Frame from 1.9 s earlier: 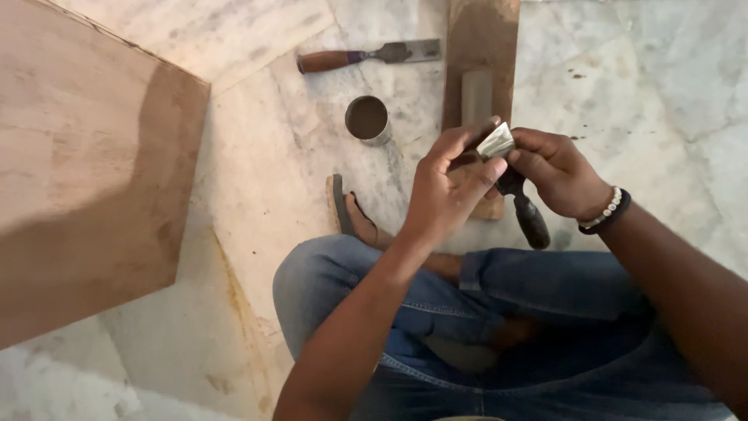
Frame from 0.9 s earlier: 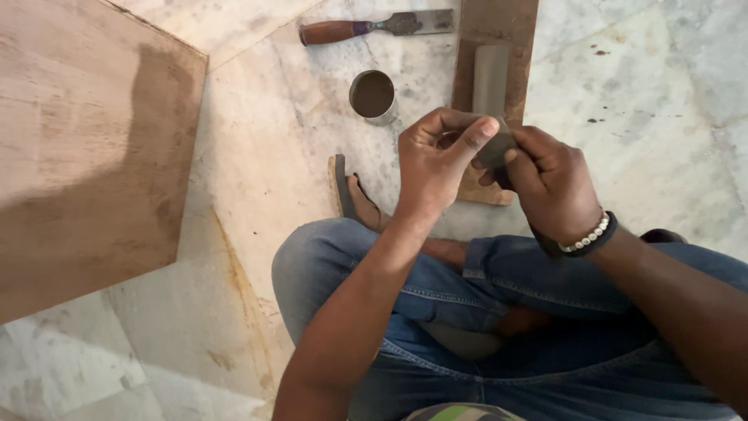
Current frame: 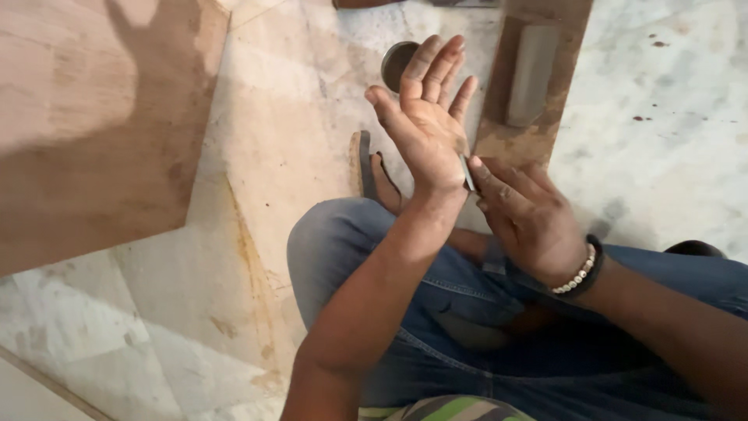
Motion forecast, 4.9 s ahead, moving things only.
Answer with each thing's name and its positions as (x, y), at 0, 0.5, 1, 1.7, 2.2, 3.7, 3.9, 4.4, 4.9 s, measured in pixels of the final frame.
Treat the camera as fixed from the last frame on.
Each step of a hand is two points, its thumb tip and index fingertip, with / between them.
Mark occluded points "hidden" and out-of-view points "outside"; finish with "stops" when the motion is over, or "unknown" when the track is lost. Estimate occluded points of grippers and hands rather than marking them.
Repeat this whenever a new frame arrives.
wide chisel with dark handle: (514, 210) (504, 219) (535, 176) (578, 211) (587, 217) (565, 178) (566, 179) (558, 178) (576, 149)
left hand: (370, 98)/(442, 45) (355, 111)/(444, 40) (326, 102)/(447, 20) (602, 182)/(602, 129) (608, 217)/(611, 141) (606, 175)/(586, 94) (615, 182)/(571, 88) (605, 173)/(564, 90) (605, 180)/(562, 89)
right hand: (490, 202)/(479, 157) (473, 208)/(461, 172) (506, 176)/(505, 125) (600, 161)/(544, 152) (613, 160)/(559, 195) (594, 99)/(543, 132) (592, 99)/(547, 125) (574, 99)/(535, 128) (615, 76)/(548, 110)

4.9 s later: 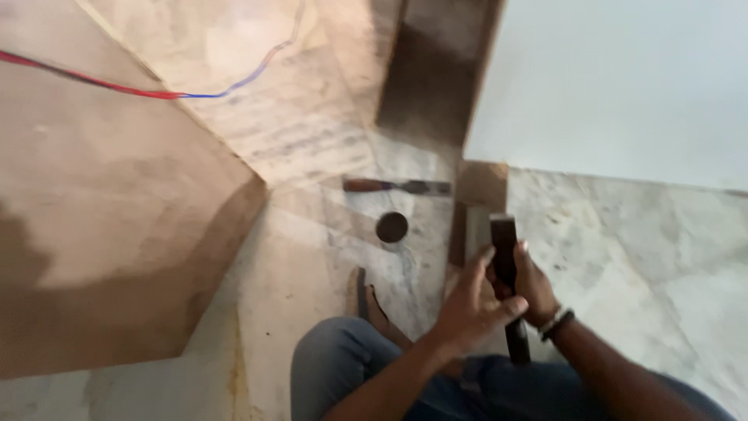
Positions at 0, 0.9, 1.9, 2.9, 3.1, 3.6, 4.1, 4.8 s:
wide chisel with dark handle: (510, 290) (519, 292) (555, 275) (554, 272) (561, 277) (564, 291) (564, 291) (559, 283)
left hand: (522, 300)/(489, 249) (485, 277)/(475, 311) (525, 320)/(509, 279) (545, 282)/(528, 246) (547, 285)/(533, 252) (543, 289)/(531, 259) (538, 288)/(529, 260) (536, 285)/(526, 261)
right hand: (523, 248)/(493, 270) (538, 242)/(494, 249) (504, 272)/(493, 252) (532, 288)/(533, 287) (529, 290)/(532, 289) (525, 291)/(529, 292) stops

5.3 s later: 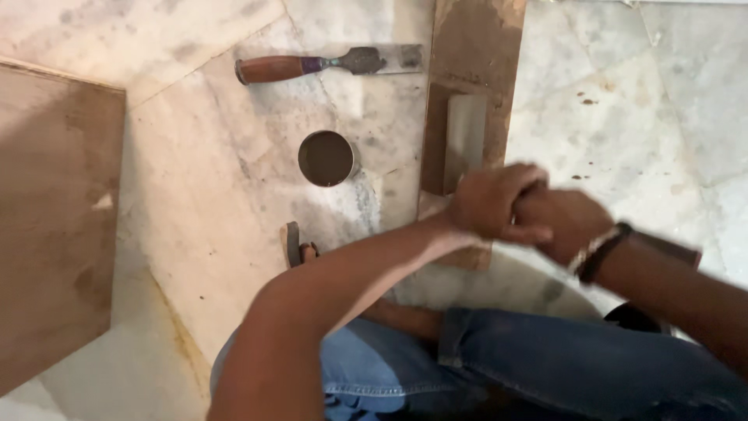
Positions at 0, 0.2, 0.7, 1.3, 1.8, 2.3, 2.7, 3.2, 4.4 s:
wide chisel with dark handle: (580, 225) (576, 154) (574, 150) (584, 224) (579, 230) (577, 189) (566, 219) (568, 186) (548, 299)
left hand: (550, 221)/(540, 169) (550, 179)/(542, 126) (553, 169)/(541, 119) (552, 220)/(545, 166) (550, 237)/(539, 188) (552, 192)/(545, 139) (543, 221)/(537, 168) (542, 197)/(538, 140) (287, 134)/(354, 77)
right hand: (514, 201)/(515, 190) (517, 170)/(538, 175) (527, 158)/(538, 158) (522, 201)/(524, 195) (517, 215)/(518, 202) (525, 180)/(535, 180) (514, 204)/(522, 199) (510, 181)/(521, 182) (566, 278)/(512, 281)

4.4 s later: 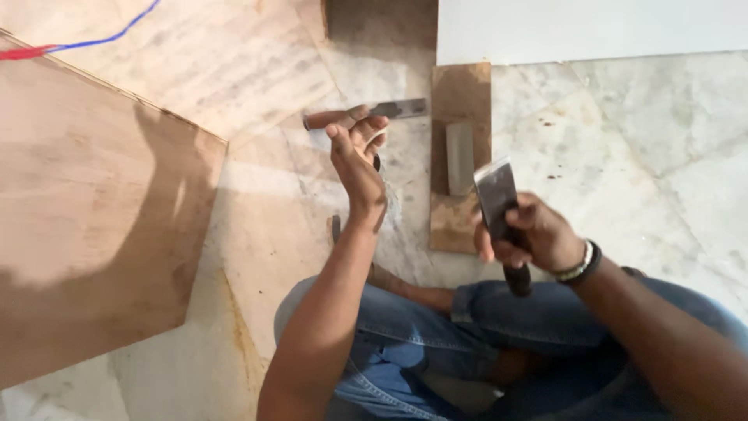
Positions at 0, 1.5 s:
wide chisel with dark handle: (506, 229) (482, 239)
left hand: (328, 127)/(367, 106) (319, 148)/(383, 97)
right hand: (512, 209)/(481, 222) (443, 244)/(427, 205)

